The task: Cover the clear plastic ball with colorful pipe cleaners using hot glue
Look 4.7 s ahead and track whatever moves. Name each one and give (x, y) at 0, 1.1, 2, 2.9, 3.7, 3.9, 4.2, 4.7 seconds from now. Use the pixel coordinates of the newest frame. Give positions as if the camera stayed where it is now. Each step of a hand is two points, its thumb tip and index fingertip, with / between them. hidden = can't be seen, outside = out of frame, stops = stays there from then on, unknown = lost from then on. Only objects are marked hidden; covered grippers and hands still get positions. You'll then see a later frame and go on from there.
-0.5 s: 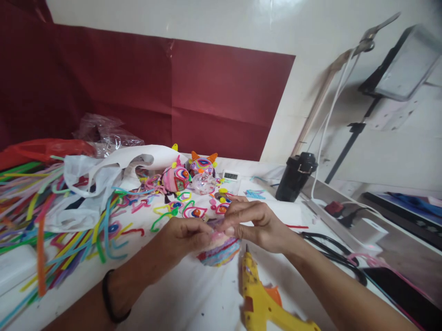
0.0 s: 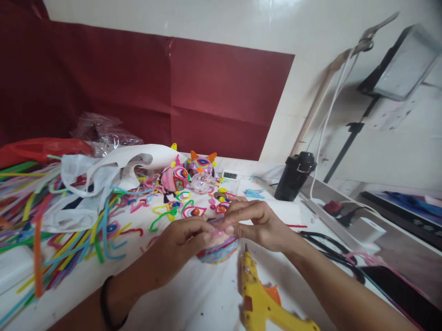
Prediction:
ball wrapped in colorful pipe cleaners: (218, 242) (222, 248) (222, 252) (220, 253) (227, 262) (227, 261) (221, 244) (210, 230)
left hand: (216, 233)/(212, 250) (217, 241)/(213, 258) (214, 246)/(220, 256) (214, 246)/(217, 257) (221, 252)/(230, 231) (221, 253)/(234, 247) (214, 237)/(223, 227) (203, 225)/(209, 211)
right hand: (226, 231)/(218, 233) (233, 245)/(233, 216) (232, 249)/(233, 215) (230, 245)/(231, 214) (234, 245)/(232, 214) (232, 245)/(231, 220) (250, 239)/(247, 233) (278, 323)/(268, 302)

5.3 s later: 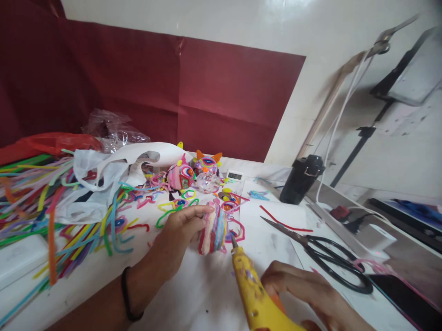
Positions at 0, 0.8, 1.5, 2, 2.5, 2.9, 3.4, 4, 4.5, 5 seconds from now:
ball wrapped in colorful pipe cleaners: (213, 228) (215, 228) (215, 227) (215, 227) (216, 228) (215, 229) (213, 230) (215, 235) stops
yellow hot glue gun: (258, 298) (228, 292) (225, 290) (224, 289) (226, 293) (225, 297) (231, 307) (233, 310) stops
left hand: (211, 220)/(214, 211) (209, 219)/(215, 211) (207, 221)/(214, 211) (206, 220)/(213, 211) (206, 219)/(214, 211) (211, 216)/(215, 212) (209, 221)/(216, 211) (217, 241)/(221, 214) (220, 240)/(221, 216) (216, 238)/(220, 217)
right hand: outside/(264, 306) outside/(227, 292) outside/(225, 287) (237, 325)/(235, 299) outside/(231, 297) (251, 322)/(233, 302) outside/(246, 326) (231, 236)/(214, 223) (229, 237)/(213, 228) (223, 236)/(214, 232)

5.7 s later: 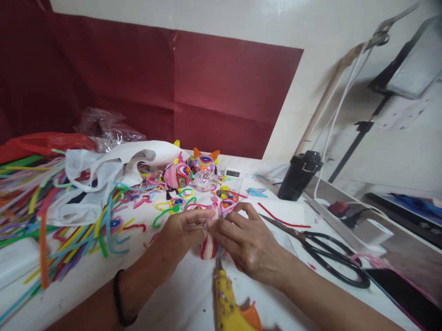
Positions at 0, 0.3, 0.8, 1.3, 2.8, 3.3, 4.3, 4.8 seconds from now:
ball wrapped in colorful pipe cleaners: (212, 237) (209, 238) (211, 238) (213, 239) (218, 237) (225, 242) (229, 244) (227, 241)
left hand: (213, 231)/(217, 216) (212, 229)/(216, 219) (211, 232)/(217, 218) (212, 236)/(215, 219) (215, 239)/(213, 208) (214, 249)/(219, 214) (218, 245)/(223, 230) (221, 231)/(220, 236)
right hand: (220, 237)/(211, 236) (220, 238)/(210, 238) (225, 239)/(210, 236) (216, 222)/(212, 228) (228, 212)/(225, 215) (231, 225)/(219, 227) (232, 230)/(229, 232) (229, 227)/(228, 231)

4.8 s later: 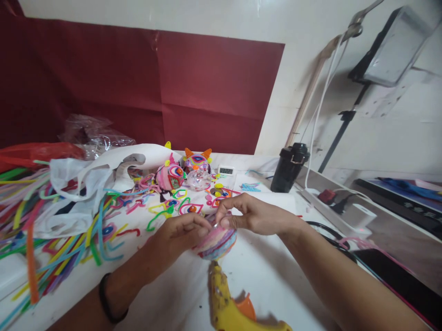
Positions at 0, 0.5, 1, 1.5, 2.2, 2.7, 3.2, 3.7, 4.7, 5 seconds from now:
ball wrapped in colorful pipe cleaners: (217, 238) (213, 236) (212, 238) (212, 237) (211, 242) (210, 243) (208, 243) (208, 238) (209, 241) (209, 244)
left hand: (210, 229)/(211, 234) (208, 232)/(207, 239) (207, 235)/(207, 244) (205, 231)/(203, 246) (205, 231)/(207, 245) (201, 235)/(203, 246) (202, 234)/(203, 243) (201, 232)/(202, 238) (205, 238)/(197, 251) (206, 242)/(200, 252)
right hand: (218, 225)/(218, 228) (213, 227)/(213, 231) (213, 233)/(211, 236) (215, 231)/(216, 233) (207, 238)/(215, 239) (211, 236)/(216, 238) (209, 236)/(211, 241) (214, 228)/(218, 230) (217, 239)/(220, 238) (222, 242)/(223, 245)

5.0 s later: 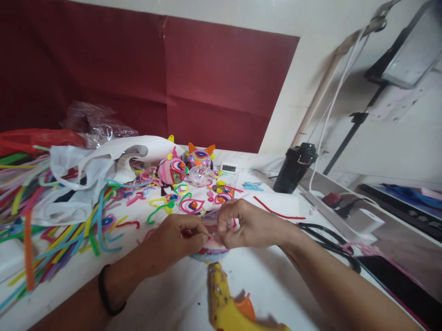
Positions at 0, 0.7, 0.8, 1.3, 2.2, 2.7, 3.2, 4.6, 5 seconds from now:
ball wrapped in colorful pipe cleaners: (211, 241) (211, 242) (211, 242) (212, 243) (213, 245) (214, 244) (215, 239) (229, 211) (246, 233)
left hand: (207, 238)/(201, 248) (208, 237)/(201, 248) (208, 239)/(201, 249) (208, 243)/(204, 253) (209, 238)/(211, 245) (208, 237)/(212, 244) (211, 238)/(210, 239) (218, 179)/(218, 187) (261, 219)/(248, 211)
right hand: (224, 240)/(226, 243) (225, 239)/(225, 242) (225, 240)/(225, 242) (226, 244)/(231, 252) (224, 242)/(226, 245) (224, 236)/(225, 242) (219, 232)/(221, 237) (246, 204)/(246, 211) (254, 221)/(257, 222)

